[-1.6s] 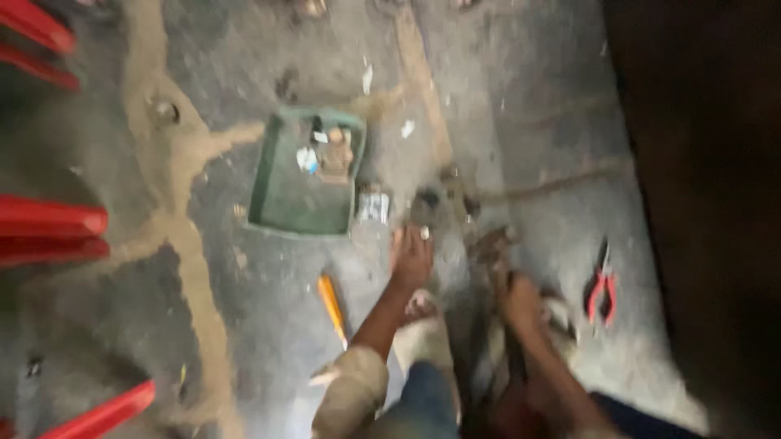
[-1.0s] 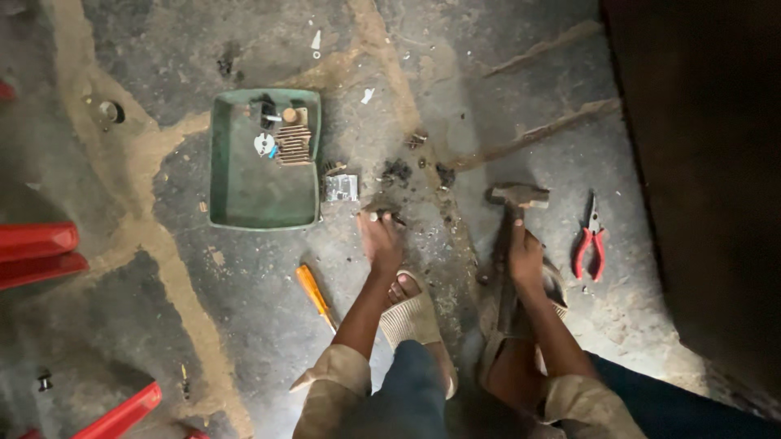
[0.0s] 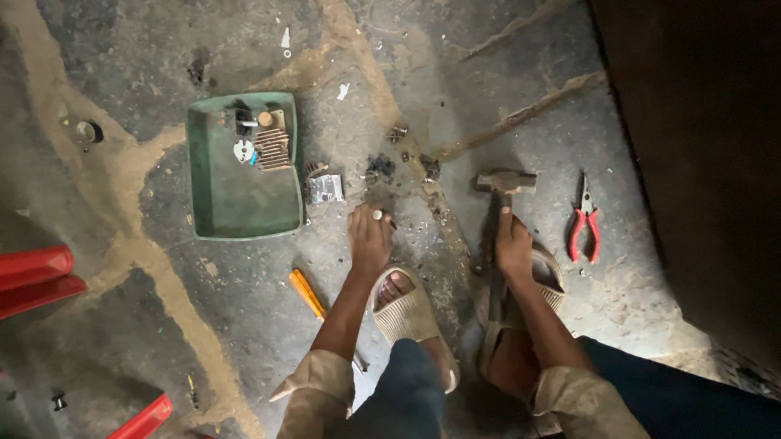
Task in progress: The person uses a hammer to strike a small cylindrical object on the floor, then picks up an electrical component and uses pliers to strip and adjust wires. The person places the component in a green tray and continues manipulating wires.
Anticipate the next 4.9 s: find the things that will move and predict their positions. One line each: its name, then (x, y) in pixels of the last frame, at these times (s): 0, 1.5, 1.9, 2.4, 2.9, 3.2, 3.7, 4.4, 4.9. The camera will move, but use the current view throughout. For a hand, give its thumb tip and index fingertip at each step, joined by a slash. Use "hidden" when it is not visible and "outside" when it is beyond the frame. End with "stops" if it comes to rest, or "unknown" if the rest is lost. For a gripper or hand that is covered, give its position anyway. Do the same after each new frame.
hammer with steel head: (504, 213) (501, 213) (503, 213) (504, 213) (504, 212) (505, 211) (462, 214) (457, 225) (526, 219)
small cylindrical metal punch: (378, 216) (366, 225) (371, 229) (376, 231) (382, 232) (387, 234) (402, 229) (401, 221) (385, 224)
left hand: (387, 216)/(380, 209) (375, 225)/(370, 216) (381, 228)/(376, 219) (386, 231)/(381, 223) (390, 234)/(386, 226) (394, 236)/(388, 227) (406, 234)/(400, 224) (407, 227)/(396, 203) (397, 222)/(388, 212)
right hand: (506, 210)/(503, 218) (504, 210)/(505, 203) (504, 210)/(501, 216) (504, 211)/(501, 215) (504, 210)/(502, 213) (505, 208)/(501, 215) (451, 225)/(463, 226) (450, 235)/(464, 236) (537, 210)/(515, 236)

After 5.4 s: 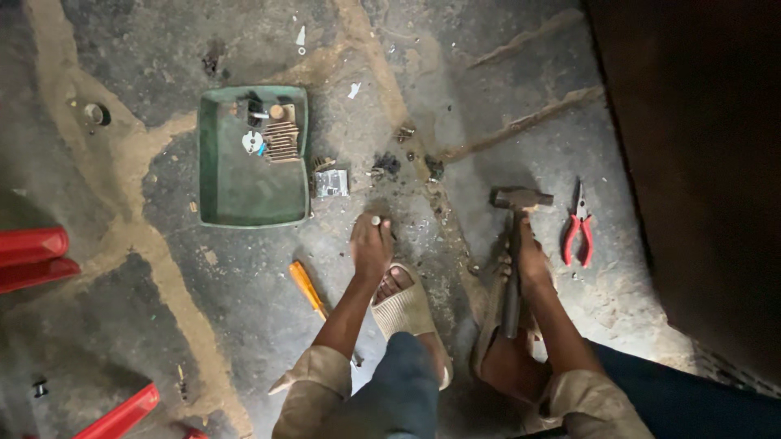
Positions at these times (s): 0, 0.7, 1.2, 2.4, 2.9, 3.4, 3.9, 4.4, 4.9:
hammer with steel head: (517, 229) (516, 228) (517, 228) (516, 226) (481, 209) (505, 225) (539, 240) stops
small cylindrical metal punch: (376, 221) (381, 230) (385, 229) (391, 223) (401, 216) (399, 214) (378, 222) (367, 221) (376, 226)
left hand: (386, 222)/(380, 219) (389, 232)/(386, 223) (391, 232)/(386, 221) (402, 222)/(386, 212) (408, 215)/(400, 204) (402, 219)/(398, 210) (389, 219)/(382, 211) (377, 220)/(370, 214) (385, 229)/(380, 226)
right hand: (528, 219)/(508, 244) (527, 218)/(508, 245) (527, 219)/(507, 246) (517, 222)/(508, 241) (453, 256)/(462, 222) (498, 235)/(498, 251) (530, 247)/(523, 255) (523, 250)/(520, 259) (522, 250)/(518, 259)

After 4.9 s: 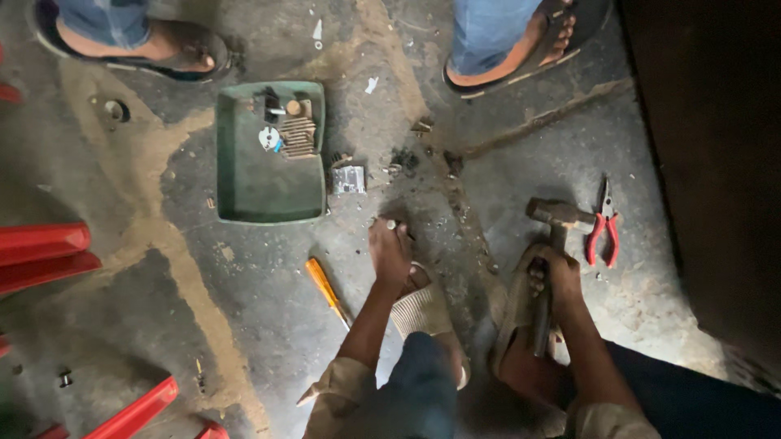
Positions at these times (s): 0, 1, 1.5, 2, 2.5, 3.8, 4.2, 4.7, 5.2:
hammer with steel head: (556, 241) (556, 240) (558, 240) (553, 236) (526, 219) (543, 228) (539, 230) stops
small cylindrical metal punch: (392, 224) (406, 228) (413, 209) (418, 212) (427, 207) (387, 209) (395, 214) (394, 216) (402, 221)
left hand: (402, 227)/(396, 224) (413, 230)/(407, 226) (421, 207)/(412, 203) (427, 211)/(420, 202) (433, 205)/(424, 191) (401, 205)/(393, 204) (404, 215)/(392, 207) (403, 215)/(397, 212) (408, 224)/(405, 215)
right hand: (542, 250)/(538, 258) (541, 248)/(537, 257) (545, 247)/(542, 259) (539, 252)/(536, 250) (478, 252)/(486, 230) (525, 245)/(529, 246) (520, 246)/(521, 246) stops

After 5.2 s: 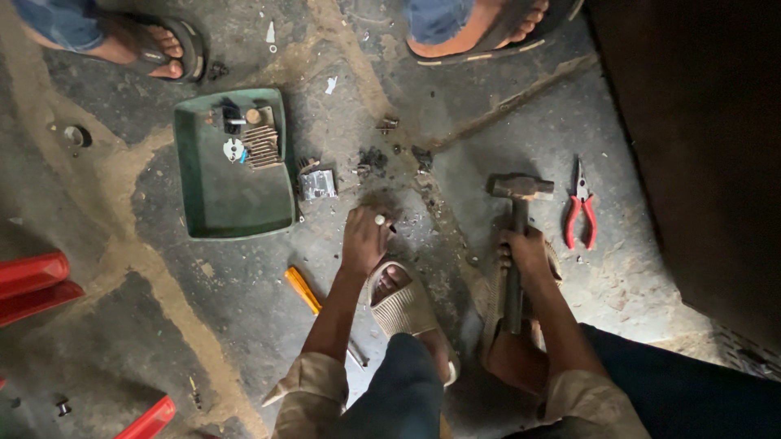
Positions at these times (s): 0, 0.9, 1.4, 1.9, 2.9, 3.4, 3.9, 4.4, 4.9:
hammer with steel head: (519, 217) (519, 217) (517, 215) (522, 236) (521, 217) (511, 222) stops
small cylindrical metal punch: (381, 221) (384, 219) (392, 214) (403, 203) (373, 209) (372, 220) (358, 220) (370, 228) (385, 227)
left hand: (388, 223)/(383, 215) (391, 223)/(387, 217) (401, 217)/(395, 206) (409, 205)/(401, 191) (382, 203)/(371, 195) (383, 220)/(377, 210) (370, 216)/(365, 209) (383, 224)/(380, 216) (393, 230)/(387, 218)
right hand: (500, 235)/(503, 237) (501, 234)/(504, 234) (505, 236)/(508, 236) (444, 245)/(441, 216) (508, 235)/(508, 236) (496, 241)/(500, 244) stops

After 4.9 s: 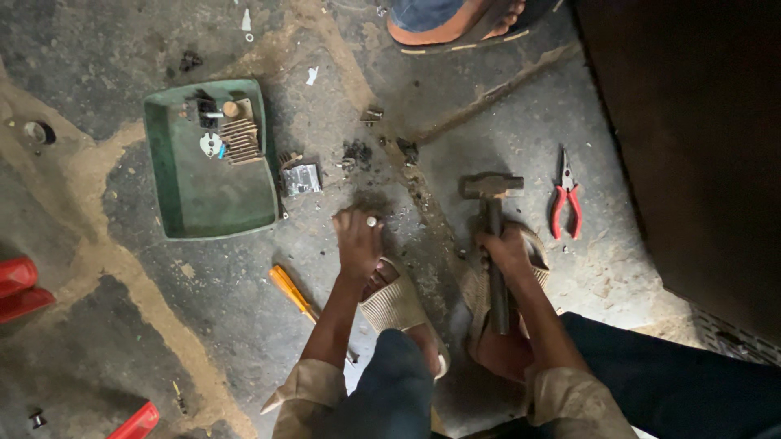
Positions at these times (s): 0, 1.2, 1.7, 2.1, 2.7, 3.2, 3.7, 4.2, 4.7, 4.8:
hammer with steel head: (493, 216) (493, 217) (495, 215) (472, 213) (447, 212) (517, 203) (505, 211) stops
small cylindrical metal punch: (372, 222) (366, 218) (374, 220) (388, 210) (393, 199) (376, 207) (357, 214) (354, 212) (363, 214) (367, 217)
left hand: (381, 225)/(374, 214) (376, 218)/(372, 212) (382, 221)/(378, 211) (394, 211)/(389, 202) (404, 205)/(392, 186) (387, 205)/(377, 195) (368, 213)/(361, 203) (365, 210)/(357, 207) (371, 214)/(365, 209) (374, 215)/(367, 208)
right hand: (479, 236)/(483, 241) (480, 236)/(484, 237) (483, 236)/(485, 237) (475, 240)/(484, 219) (455, 243)/(461, 208) (506, 224)/(506, 224) (489, 228)/(492, 226) stops

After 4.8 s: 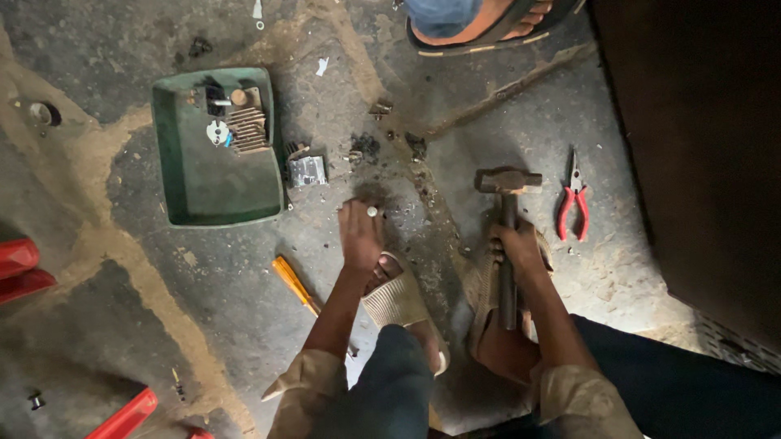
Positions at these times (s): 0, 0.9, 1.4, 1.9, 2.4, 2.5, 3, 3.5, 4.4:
hammer with steel head: (509, 212) (486, 162) (453, 184) (461, 183) (535, 194) (532, 195) (524, 196) stops
small cylindrical metal punch: (372, 212) (399, 187) (400, 188) (400, 188) (391, 191) (387, 193) (380, 194) (377, 194) (371, 196)
left hand: (379, 211)/(373, 204) (406, 184)/(398, 168) (405, 185)/(395, 165) (408, 193)/(398, 179) (397, 192)/(386, 189) (394, 193)/(383, 189) (388, 194)/(378, 189) (386, 195)/(374, 188) (381, 197)/(372, 191)
right hand: (492, 229)/(494, 226) (467, 211)/(481, 198) (463, 215)/(465, 183) (465, 218)/(468, 200) (518, 210)/(520, 214) (514, 210)/(515, 214) (507, 210)/(508, 211) (505, 210)/(504, 215) (502, 209)/(501, 215)

